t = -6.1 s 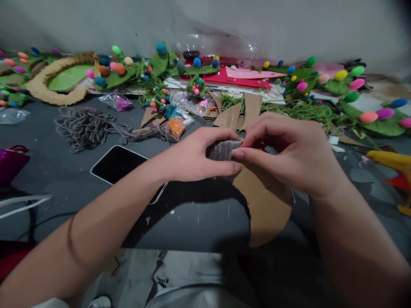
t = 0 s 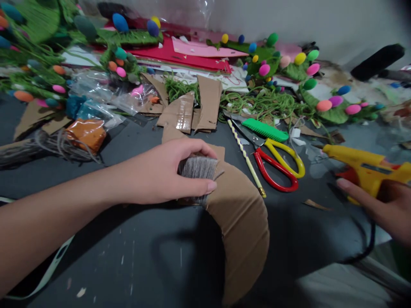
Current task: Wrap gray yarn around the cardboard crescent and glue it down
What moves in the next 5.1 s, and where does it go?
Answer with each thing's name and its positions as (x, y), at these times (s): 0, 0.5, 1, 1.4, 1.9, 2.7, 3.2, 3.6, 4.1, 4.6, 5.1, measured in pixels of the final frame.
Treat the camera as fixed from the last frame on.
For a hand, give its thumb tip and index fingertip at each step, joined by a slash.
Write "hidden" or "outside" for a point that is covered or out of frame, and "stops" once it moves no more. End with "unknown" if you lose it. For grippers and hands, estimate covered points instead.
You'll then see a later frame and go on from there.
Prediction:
yarn-wrapped cardboard crescent: (231, 197) (231, 196) (230, 196) (226, 202) (226, 204) (226, 206) (226, 206) (225, 198) (227, 197) (226, 197) (226, 203)
left hand: (220, 184)/(214, 164) (221, 186)/(215, 164) (220, 188)/(217, 166) (218, 188)/(219, 165) (217, 191)/(218, 168) (213, 188)/(219, 165) stops

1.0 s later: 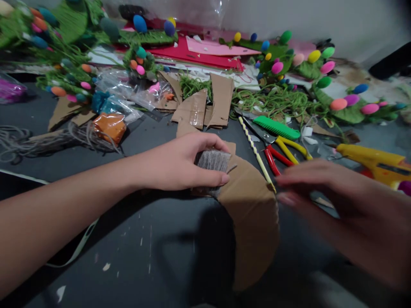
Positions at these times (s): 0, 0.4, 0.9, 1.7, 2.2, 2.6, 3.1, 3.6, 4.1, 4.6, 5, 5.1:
yarn-wrapped cardboard crescent: (243, 188) (238, 194) (238, 196) (238, 198) (238, 197) (238, 190) (239, 189) (239, 189) (239, 195) (239, 189) stops
left hand: (234, 179)/(230, 160) (232, 180)/(231, 160) (230, 182)/(230, 163) (226, 180)/(231, 160) (227, 181)/(233, 159) stops

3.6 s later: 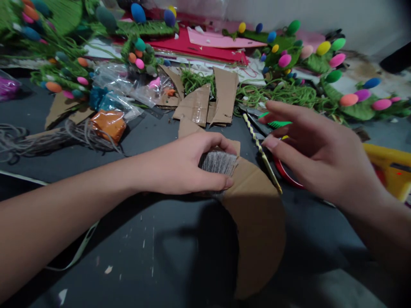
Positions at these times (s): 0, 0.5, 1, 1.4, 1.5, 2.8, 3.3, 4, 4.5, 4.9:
left hand: (233, 183)/(234, 157) (233, 183)/(235, 152) (233, 183)/(237, 152) (233, 184)/(235, 152) (232, 184)/(236, 153) (232, 184)/(241, 152) stops
right hand: (265, 144)/(260, 123) (234, 166)/(238, 164) (242, 152)/(241, 159) (254, 145)/(262, 160) (249, 154)/(252, 156) (230, 173)/(236, 165) (230, 173)/(235, 164) (228, 173)/(234, 165) (246, 142)/(242, 153) (248, 153)/(251, 160)

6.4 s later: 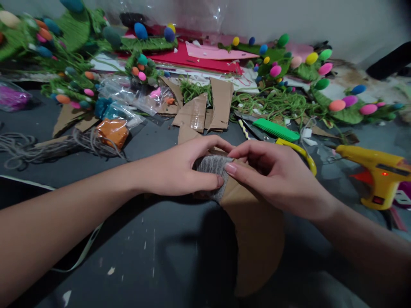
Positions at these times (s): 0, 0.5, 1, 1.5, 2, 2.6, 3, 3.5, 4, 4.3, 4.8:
yarn-wrapped cardboard crescent: (243, 197) (247, 188) (249, 186) (253, 181) (237, 157) (227, 184) (214, 206) (194, 207) stops
loose gray yarn bundle: (35, 150) (35, 150) (35, 150) (35, 150) (35, 150) (35, 150) (35, 150) outside outside outside outside
left hand: (222, 183)/(234, 156) (233, 170)/(234, 154) (233, 155)/(218, 171) (234, 154)/(212, 169) (188, 100)/(204, 122) (191, 176)/(185, 180) (72, 145)/(93, 129) (36, 142)/(42, 121) outside outside outside
right hand: (226, 174)/(228, 166) (236, 156)/(229, 163) (243, 162)/(242, 172) (249, 156)/(250, 168) (225, 120)/(222, 135) (224, 177)/(216, 170) (203, 201)/(194, 176) (97, 162)/(122, 157) (111, 156)/(125, 154) (133, 147)/(139, 154) (180, 149)/(193, 156)

